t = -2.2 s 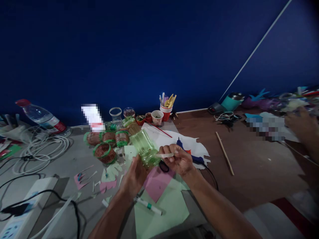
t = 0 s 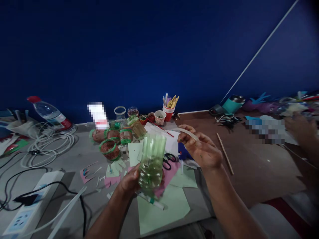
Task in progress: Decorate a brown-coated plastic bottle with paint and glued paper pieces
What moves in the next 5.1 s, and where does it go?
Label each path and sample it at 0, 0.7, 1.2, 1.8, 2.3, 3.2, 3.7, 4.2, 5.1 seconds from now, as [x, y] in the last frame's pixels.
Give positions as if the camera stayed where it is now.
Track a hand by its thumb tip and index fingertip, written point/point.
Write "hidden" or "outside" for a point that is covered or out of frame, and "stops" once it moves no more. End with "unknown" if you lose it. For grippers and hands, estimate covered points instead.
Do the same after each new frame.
green cut plastic bottle: [152, 163] [170, 192] [174, 197] [175, 198] [164, 195] [138, 181] [114, 158] [130, 153] [142, 142]
strip of pale tape: [184, 131] hidden hidden [167, 144] [170, 135] [177, 114] [166, 166] [161, 185] [154, 220]
left hand: [137, 174]/[157, 169] [144, 203]/[170, 188] [147, 211]/[174, 194] [146, 211]/[172, 196] [136, 207]/[167, 195] [116, 190]/[147, 175] [100, 174]/[130, 153] [114, 167]/[138, 153] [140, 155]/[143, 144]
right hand: [195, 142]/[195, 144] [166, 134]/[159, 129] [147, 152]/[150, 144] [158, 123]/[158, 120] [161, 107]/[162, 106] [168, 94]/[167, 100] [176, 160]/[158, 157] outside [149, 153]/[145, 143]

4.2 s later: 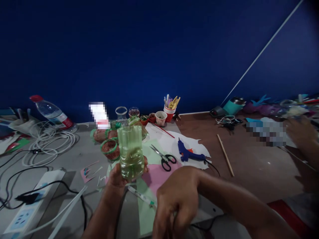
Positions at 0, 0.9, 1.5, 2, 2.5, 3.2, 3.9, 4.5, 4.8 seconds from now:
green cut plastic bottle: [131, 153] [144, 141] [141, 142] [133, 143] [141, 145] [138, 144] [151, 152] [162, 136] [162, 133]
strip of pale tape: [162, 186] [154, 223] stops
left hand: [115, 166]/[139, 153] [141, 155]/[144, 144] [141, 153]/[138, 143] [132, 150]/[133, 142] [136, 153]/[139, 145] [136, 152]/[138, 143] [152, 160]/[148, 150] [155, 165]/[155, 158] [154, 167]/[159, 163]
right hand: outside [151, 154]/[146, 143] [156, 145]/[152, 144] [171, 133]/[168, 133] [192, 155]/[189, 148] [194, 160]/[190, 148] [174, 158]/[173, 143] [163, 141]/[166, 127] [164, 137]/[167, 125]

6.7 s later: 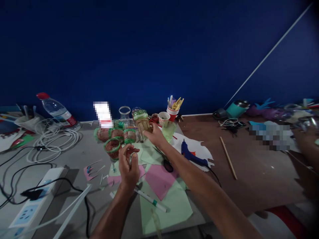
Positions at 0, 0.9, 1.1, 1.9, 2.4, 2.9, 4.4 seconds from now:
yellowish bottle with green rim: [143, 124] [148, 133] [146, 136] [143, 137] stops
brown-coated bottle with green trim: [114, 149] [114, 149] [114, 149] [114, 149] [114, 150] [115, 150] [151, 163]
left hand: [134, 153]/[131, 145] [148, 159]/[145, 147] [155, 166]/[153, 152] [159, 169]/[156, 154] [157, 177]/[157, 162] [154, 179]/[154, 165] [150, 164]/[154, 155]
right hand: [144, 132]/[147, 124] [148, 136]/[153, 131] [147, 137]/[154, 131] [135, 123]/[139, 116] [119, 144]/[118, 144] [115, 145]/[113, 146] [163, 149]/[155, 148]

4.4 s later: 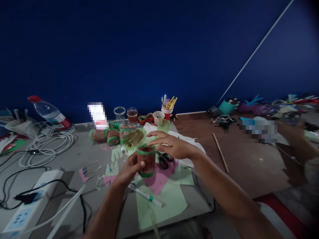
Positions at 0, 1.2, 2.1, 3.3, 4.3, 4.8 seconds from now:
brown-coated bottle with green trim: [146, 161] [119, 151] hidden [133, 150] [147, 160] [149, 160]
small pink paper piece: hidden [140, 163] [155, 146] [149, 172] hidden hidden
blue hot glue gun: [183, 150] [183, 150] [183, 150] [183, 150] [183, 151] [212, 137]
left hand: [144, 161]/[148, 153] [105, 154]/[117, 139] unknown
right hand: [156, 146]/[148, 145] [145, 160]/[144, 162] [165, 154]/[160, 151] [153, 161]/[151, 161] [187, 157]/[184, 147] [206, 148]/[195, 145]

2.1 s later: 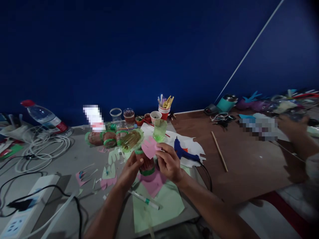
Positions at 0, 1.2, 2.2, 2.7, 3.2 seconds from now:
brown-coated bottle with green trim: hidden [128, 153] [143, 162] [144, 162] [141, 160]
small pink paper piece: [150, 147] [145, 174] hidden hidden hidden
blue hot glue gun: [183, 153] [183, 153] [181, 151] [208, 136] [171, 148]
right hand: [160, 156]/[154, 153] [150, 163]/[148, 162] [185, 158]/[182, 147] [201, 148]/[192, 145] [167, 157]/[165, 156]

